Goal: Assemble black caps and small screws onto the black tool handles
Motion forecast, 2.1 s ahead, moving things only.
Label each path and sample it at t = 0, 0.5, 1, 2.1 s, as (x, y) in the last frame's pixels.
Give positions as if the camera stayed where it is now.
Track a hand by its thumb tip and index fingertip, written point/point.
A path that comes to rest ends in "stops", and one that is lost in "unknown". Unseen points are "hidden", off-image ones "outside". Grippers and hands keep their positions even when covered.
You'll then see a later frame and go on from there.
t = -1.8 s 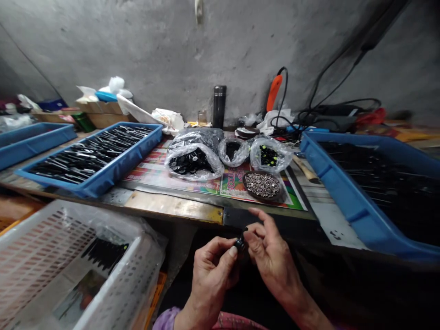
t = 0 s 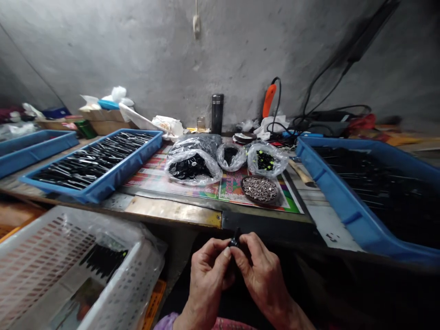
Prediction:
right hand: (237, 245)/(237, 245) (235, 246)/(236, 245) (234, 246)/(234, 246) (237, 247)/(238, 256)

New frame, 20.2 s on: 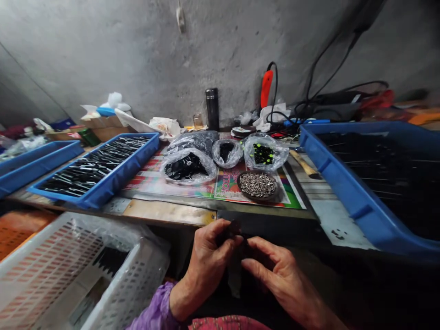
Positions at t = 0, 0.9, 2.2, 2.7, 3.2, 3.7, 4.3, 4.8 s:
black tool handle: (236, 246) (230, 249) (232, 259) (231, 259) (233, 260) (229, 246) (206, 238) (195, 236)
small black plastic insert: (234, 226) (227, 226) (232, 247) (232, 247) hidden hidden hidden hidden
left hand: (240, 238)/(241, 239) (234, 241)/(236, 243) (234, 253)/(236, 262) (234, 253)/(235, 263) (234, 260)/(235, 270) (230, 246)/(230, 253) (202, 236)/(207, 247) unknown
right hand: (241, 256)/(236, 255) (234, 261)/(229, 262) (231, 264)/(229, 247) (230, 265)/(228, 245) (232, 250)/(233, 253) (224, 243)/(230, 248) (201, 180)/(200, 184) (190, 164)/(190, 165)

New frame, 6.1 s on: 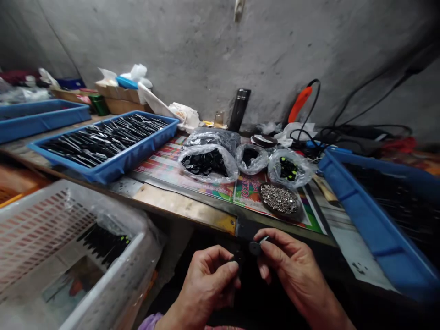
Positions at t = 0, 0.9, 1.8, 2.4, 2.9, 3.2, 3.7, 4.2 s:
black tool handle: (238, 262) (264, 287) (257, 288) (256, 265) (247, 250) (249, 250) (249, 257) (253, 259)
round black cap with stem: (256, 247) (267, 274) (258, 277) (259, 259) (250, 244) (252, 245) (252, 251) (255, 251)
left hand: (244, 259)/(235, 270) (270, 282)/(258, 291) (267, 282)/(254, 292) (266, 265)/(251, 274) (254, 250)/(242, 258) (256, 250)/(243, 260) (257, 253)/(244, 261) (262, 257)/(249, 265)
right hand: (258, 243)/(254, 240) (270, 265)/(263, 265) (258, 264)/(256, 274) (280, 240)/(273, 236) (295, 214)/(289, 210) (293, 215)/(287, 212) (287, 215)/(286, 217) (271, 257)/(271, 264)

